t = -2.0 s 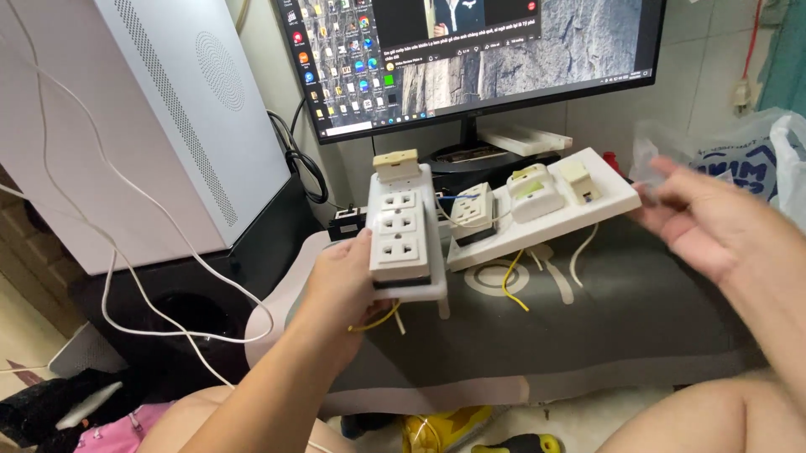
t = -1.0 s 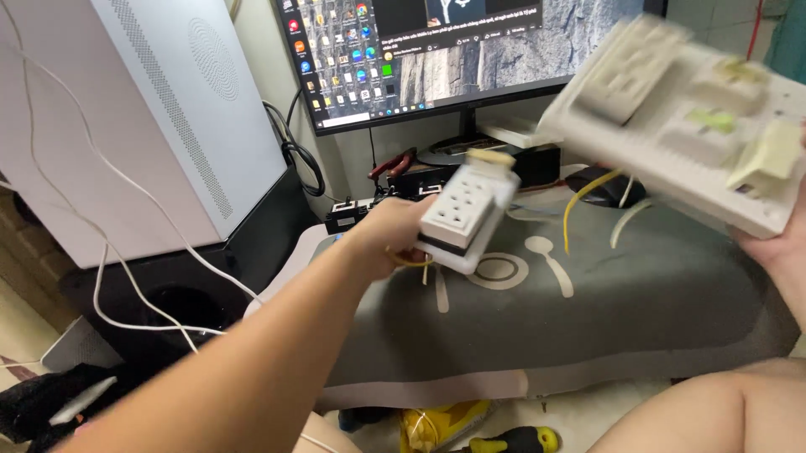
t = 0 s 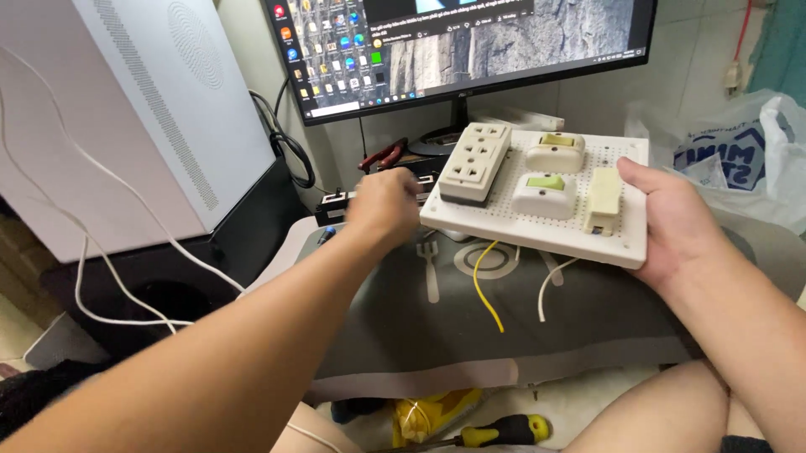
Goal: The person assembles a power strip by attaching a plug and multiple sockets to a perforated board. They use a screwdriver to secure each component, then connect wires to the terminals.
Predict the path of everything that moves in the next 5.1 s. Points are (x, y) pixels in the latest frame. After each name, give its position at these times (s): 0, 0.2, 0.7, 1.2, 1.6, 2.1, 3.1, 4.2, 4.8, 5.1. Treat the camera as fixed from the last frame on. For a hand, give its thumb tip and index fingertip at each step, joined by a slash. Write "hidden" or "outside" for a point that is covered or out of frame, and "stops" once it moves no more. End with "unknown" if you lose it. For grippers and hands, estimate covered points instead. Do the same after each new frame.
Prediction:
large white perforated board with sockets and switches: (542, 194) (549, 194) (531, 200) (515, 201) (515, 193) (532, 178) (522, 181) (513, 179) stops
black-handled screwdriver: (393, 231) (399, 229) (368, 202) (443, 157) (461, 113) (449, 146) (453, 165) (439, 176) (435, 170) (440, 176)
left hand: (403, 203)/(422, 194) (392, 235)/(378, 229) (357, 209)/(359, 217) (448, 152)/(435, 167) (443, 124)/(450, 124) (448, 145)/(437, 169) (447, 163)/(440, 193) (423, 165)/(414, 251) (438, 169)/(410, 204) (440, 163)/(427, 209)
right hand: (615, 166)/(580, 160) (619, 160)/(590, 153) (596, 161)/(564, 155) (574, 157)/(534, 151) (576, 149)/(550, 120) (571, 174)/(569, 97) (557, 169)/(550, 107) (552, 169)/(547, 107) (551, 168)/(541, 111) (547, 171)/(536, 114)

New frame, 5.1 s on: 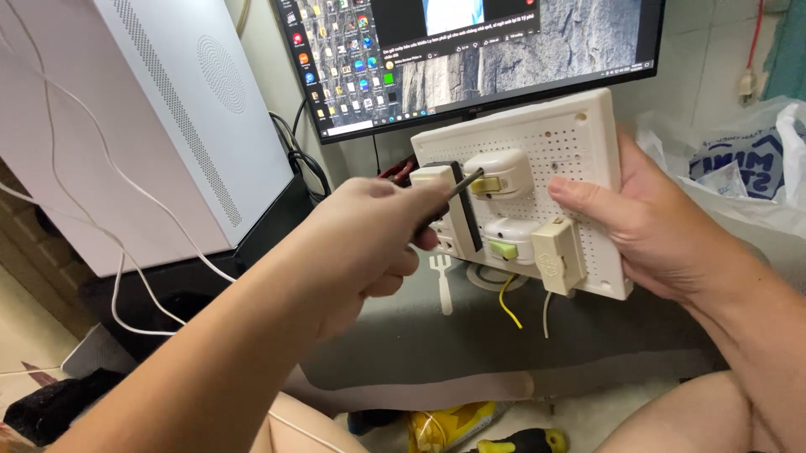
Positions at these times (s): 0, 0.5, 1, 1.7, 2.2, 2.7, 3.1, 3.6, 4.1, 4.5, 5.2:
black-handled screwdriver: (448, 196) (451, 193) (444, 198) (438, 195) (447, 198) (441, 207) (459, 190) (448, 197) (437, 200) (438, 198) (434, 213)
left hand: (449, 182)/(437, 225) (446, 186)/(430, 253) (444, 185)/(429, 223) (449, 204)/(424, 202) (451, 191)/(448, 217) (444, 188)/(442, 217) (446, 193)/(422, 228) (444, 202)/(423, 233) (441, 203)/(415, 228) (447, 212)/(416, 229) (428, 189)/(453, 240)

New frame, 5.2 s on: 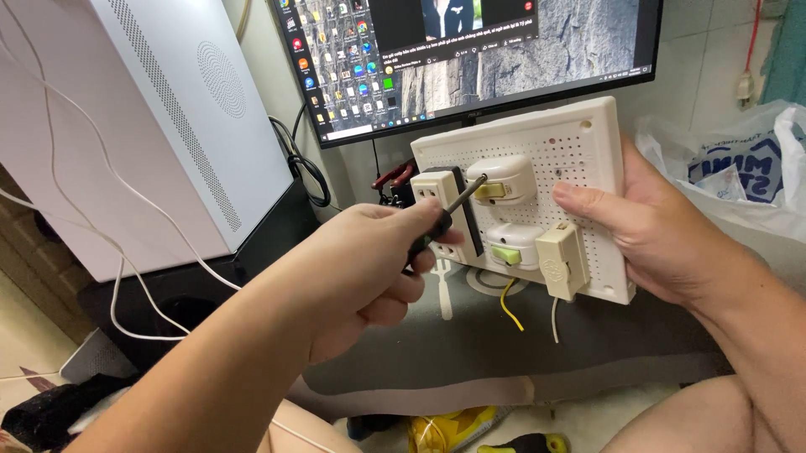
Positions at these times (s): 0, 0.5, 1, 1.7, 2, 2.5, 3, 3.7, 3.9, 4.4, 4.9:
black-handled screwdriver: (441, 219) (441, 210) (446, 206) (452, 204) (433, 226) (431, 228) (450, 207) (434, 224) (432, 224) (389, 318) hidden
small metal screw: hidden hidden hidden hidden hidden hidden hidden (484, 177) (485, 178) (472, 189) hidden
left hand: (434, 195)/(459, 246) (457, 217)/(421, 237) (446, 208)/(432, 249) (461, 215)/(424, 247) (423, 198)/(451, 257) (424, 198)/(444, 253) (456, 216)/(425, 246) (428, 190)/(454, 248) (429, 193)/(454, 256) (478, 196)/(460, 212) (465, 181)/(466, 196)

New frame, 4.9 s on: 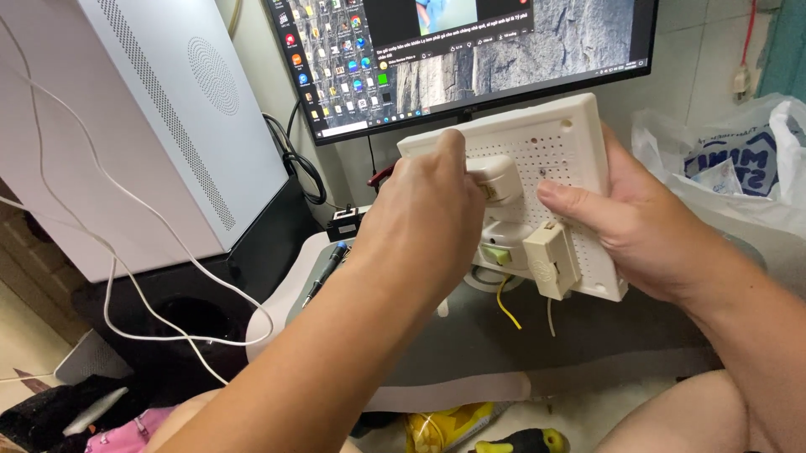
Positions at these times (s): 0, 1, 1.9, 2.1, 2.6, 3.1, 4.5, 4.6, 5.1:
large white perforated board with sockets and switches: (510, 201) (530, 193) (549, 211) (556, 211) (555, 204) (549, 199) (527, 199) (525, 200) (520, 200)
black-handled screwdriver: hidden hidden (437, 337) (427, 324) (477, 197) (484, 191) (458, 211) stops
left hand: (456, 177)/(458, 192) (381, 236)/(375, 242) (419, 293)/(477, 316) (454, 274)/(452, 268) (485, 203)/(489, 195) (486, 196)/(501, 197) (466, 221)/(461, 223) (458, 216)/(458, 222) (453, 212)/(454, 234)
right hand: (543, 188)/(530, 132) (565, 166)/(554, 131) (600, 180)/(576, 169) (603, 183)/(578, 171) (599, 174)/(573, 155) (590, 167)/(577, 152) (547, 177)/(522, 154) (544, 175)/(518, 156) (538, 176)/(513, 160)

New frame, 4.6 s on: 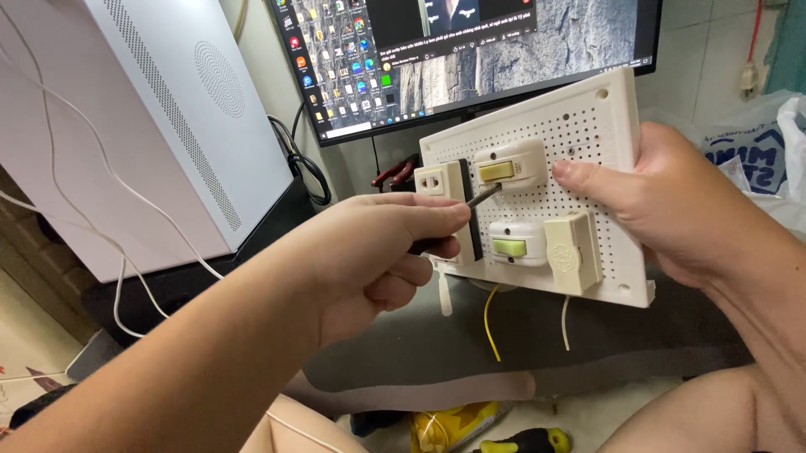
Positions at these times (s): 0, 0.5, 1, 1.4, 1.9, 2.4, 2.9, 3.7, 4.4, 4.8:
black-handled screwdriver: (466, 208) (462, 208) (440, 214) (445, 230) (452, 220) (439, 226) (440, 222) (436, 224) (440, 228) (447, 235)
left hand: (464, 211)/(464, 218) (459, 207)/(460, 230) (437, 233)/(412, 228) (444, 214)/(451, 215) (455, 210)/(445, 227) (447, 239)/(419, 245) (448, 239)/(424, 232) (442, 238)/(414, 237) (453, 232)/(425, 250) (453, 230)/(442, 242)

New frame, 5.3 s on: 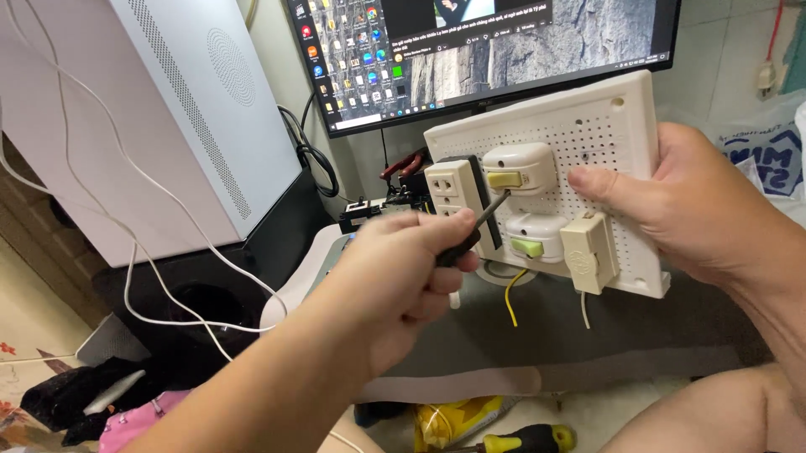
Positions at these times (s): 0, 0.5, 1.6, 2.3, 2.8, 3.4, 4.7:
large white perforated board with sockets and switches: (545, 191) (545, 189) (549, 190) (550, 192) (571, 206) (581, 212) (519, 190)
black-handled screwdriver: (465, 237) (463, 228) (469, 233) (477, 231) (499, 229) (524, 230) (435, 163)
left hand: (472, 213)/(456, 236) (474, 236)/(448, 243) (465, 218)/(462, 229) (478, 218)/(464, 226) (511, 237)/(490, 247) (518, 246)/(509, 241) (442, 176)/(421, 184)
right hand: (572, 177)/(549, 156) (574, 176)/(550, 151) (581, 175)/(557, 155) (587, 175)/(565, 152) (585, 172)/(600, 148) (577, 200)/(642, 156) (546, 193)/(524, 170)

